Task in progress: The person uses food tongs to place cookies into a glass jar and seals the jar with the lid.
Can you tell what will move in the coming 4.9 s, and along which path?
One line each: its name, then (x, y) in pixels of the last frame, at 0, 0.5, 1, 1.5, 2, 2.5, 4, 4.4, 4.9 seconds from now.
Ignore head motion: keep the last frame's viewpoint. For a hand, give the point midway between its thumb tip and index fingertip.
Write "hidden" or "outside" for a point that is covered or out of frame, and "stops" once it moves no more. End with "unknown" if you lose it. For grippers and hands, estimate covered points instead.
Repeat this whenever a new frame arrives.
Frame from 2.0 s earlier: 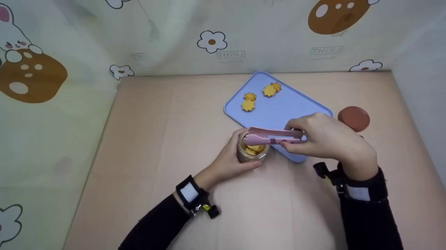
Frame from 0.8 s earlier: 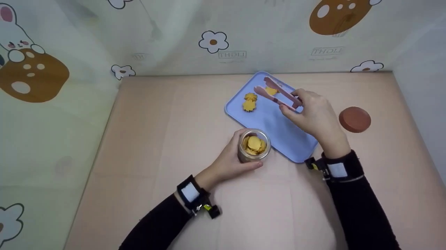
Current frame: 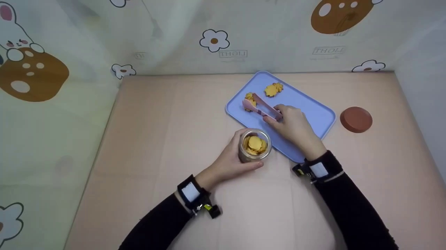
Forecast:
pink-tipped food tongs: (272, 115) (273, 116) (276, 114) (282, 111) (303, 102) (303, 120) (294, 135) (299, 129) (307, 100)
yellow flower-shaped cookie: (249, 106) (250, 106) (251, 105) (255, 101) (267, 88) (262, 122) (255, 142) stops
right hand: (267, 116) (266, 120) (270, 120) (274, 114) (291, 105) (295, 127) (286, 142) (288, 137) (297, 104)

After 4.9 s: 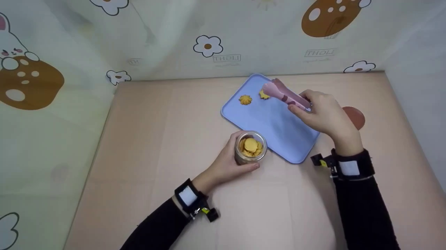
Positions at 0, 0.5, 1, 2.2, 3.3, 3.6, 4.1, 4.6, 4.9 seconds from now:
pink-tipped food tongs: (300, 102) (291, 101) (289, 104) (281, 97) (283, 110) (288, 112) (292, 138) (287, 143) (284, 144)
yellow flower-shaped cookie: (264, 94) (264, 94) (261, 95) (258, 97) (256, 108) (254, 106) (254, 141) (251, 147) (249, 148)
right hand: (291, 107) (286, 105) (281, 108) (274, 102) (277, 114) (280, 117) (288, 144) (284, 150) (281, 151)

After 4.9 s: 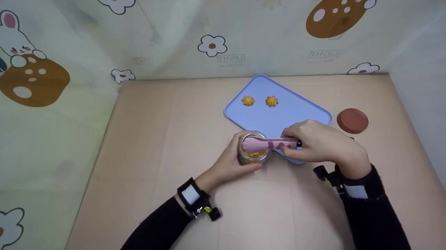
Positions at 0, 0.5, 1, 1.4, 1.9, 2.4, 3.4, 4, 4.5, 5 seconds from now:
pink-tipped food tongs: (287, 144) (287, 144) (291, 139) (291, 141) (292, 144) (292, 138) (296, 105) (296, 107) (299, 110) (303, 114)
right hand: (284, 150) (282, 150) (285, 145) (285, 146) (288, 151) (284, 143) (289, 110) (291, 115) stops

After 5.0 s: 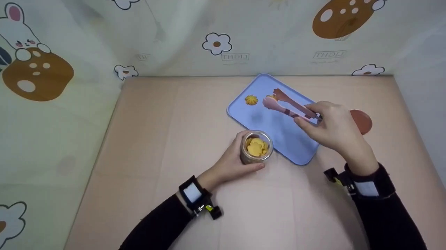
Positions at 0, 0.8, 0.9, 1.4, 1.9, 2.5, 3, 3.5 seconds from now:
pink-tipped food tongs: (307, 115) (297, 147) (297, 147) (299, 150) (297, 143) (289, 110) (278, 106) (273, 106)
yellow swirl cookie: (271, 99) (259, 141) (258, 141) (259, 144) stops
right hand: (297, 118) (288, 153) (288, 153) (289, 155) (288, 147) (281, 114) (271, 109) (267, 110)

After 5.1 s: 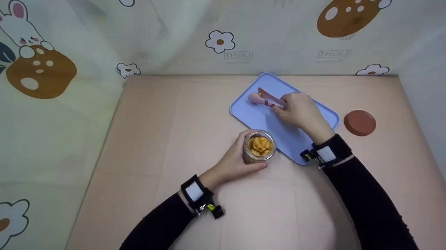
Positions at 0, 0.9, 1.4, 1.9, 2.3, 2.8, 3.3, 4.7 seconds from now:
pink-tipped food tongs: (282, 105) (308, 132) (306, 146) (303, 149) (302, 144) (306, 142) (300, 148) (320, 121)
yellow swirl cookie: (256, 97) (262, 116) (261, 142) (260, 147) (260, 143) (259, 143) (257, 144) (257, 146)
right hand: (275, 110) (299, 137) (296, 153) (293, 154) (293, 149) (296, 148) (291, 153) (312, 125)

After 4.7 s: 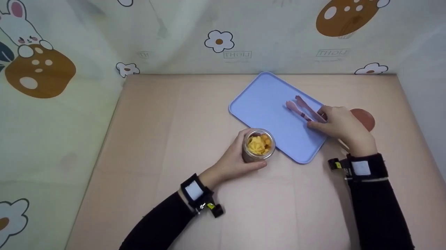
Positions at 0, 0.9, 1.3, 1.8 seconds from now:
right hand: (311, 125) (344, 108) (351, 115) (354, 109)

